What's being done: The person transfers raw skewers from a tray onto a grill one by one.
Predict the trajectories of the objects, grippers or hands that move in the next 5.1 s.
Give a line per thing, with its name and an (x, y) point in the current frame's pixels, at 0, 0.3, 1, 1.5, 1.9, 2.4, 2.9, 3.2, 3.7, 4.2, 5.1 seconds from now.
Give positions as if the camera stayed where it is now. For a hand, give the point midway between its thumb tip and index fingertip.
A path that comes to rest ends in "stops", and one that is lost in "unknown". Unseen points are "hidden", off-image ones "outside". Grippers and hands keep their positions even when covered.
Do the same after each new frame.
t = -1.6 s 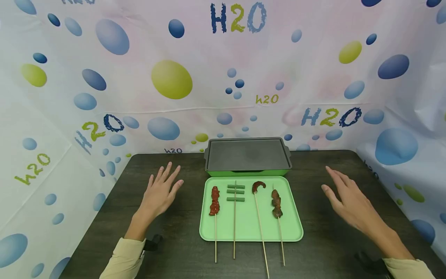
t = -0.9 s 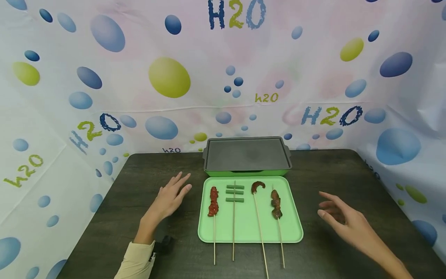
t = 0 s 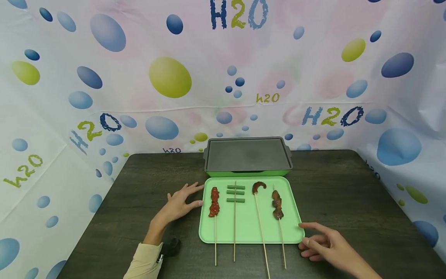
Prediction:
brown meat skewer: (279, 215) (279, 215) (279, 215) (279, 216) (281, 214) (280, 208) (265, 202) (256, 195) (236, 176) (226, 162) (219, 159)
right hand: (302, 233) (296, 236) (282, 240) (282, 241) (285, 241) (283, 234) (269, 227) (259, 220) (240, 199) (227, 182) (220, 175)

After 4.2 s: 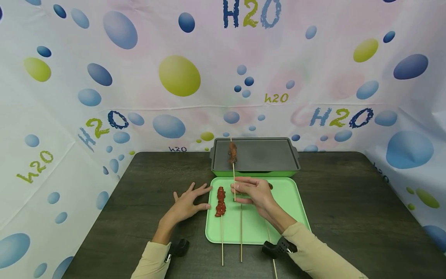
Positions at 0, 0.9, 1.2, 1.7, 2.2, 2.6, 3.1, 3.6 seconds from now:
right hand: (235, 182) (227, 175) (228, 175) (231, 177) (245, 182) (258, 192) (274, 211) (284, 229)

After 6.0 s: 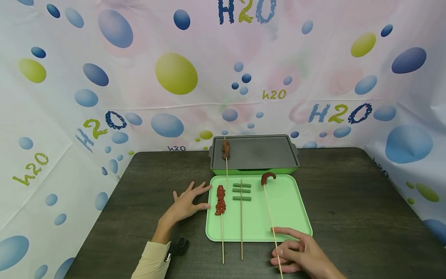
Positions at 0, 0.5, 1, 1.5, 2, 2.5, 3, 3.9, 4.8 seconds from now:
curled octopus tentacle skewer: (270, 215) (263, 204) (255, 192) (248, 176) (243, 166) stops
right hand: (273, 241) (266, 228) (258, 213) (250, 194) (245, 181) (242, 178) (243, 179) (256, 184) (269, 214)

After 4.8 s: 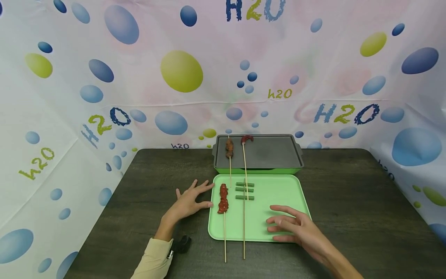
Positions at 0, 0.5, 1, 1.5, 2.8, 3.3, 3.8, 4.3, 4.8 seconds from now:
green bean skewer: (244, 208) (244, 208) (244, 208) (244, 208) (255, 206) (268, 203) (274, 190) (274, 170) (270, 159)
right hand: (273, 214) (271, 229) (261, 238) (250, 237) (257, 229) (271, 230) (278, 217) (279, 195) (276, 181)

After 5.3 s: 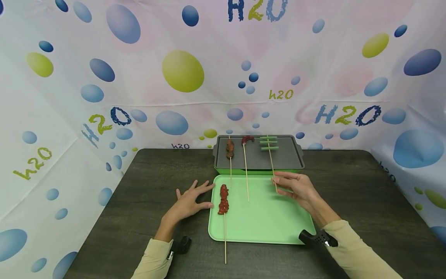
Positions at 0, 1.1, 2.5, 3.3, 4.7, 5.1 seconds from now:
red meat skewer: (224, 212) (224, 212) (224, 212) (224, 212) (234, 211) (239, 212)
right hand: (275, 176) (275, 174) (262, 232) (233, 231) (232, 229) (239, 233)

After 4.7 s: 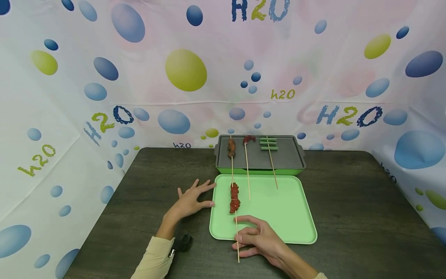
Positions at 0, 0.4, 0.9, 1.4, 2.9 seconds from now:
red meat skewer: (235, 210) (241, 211) (248, 206) (280, 190) (291, 156)
right hand: (234, 228) (240, 232) (251, 228) (283, 211) (297, 170)

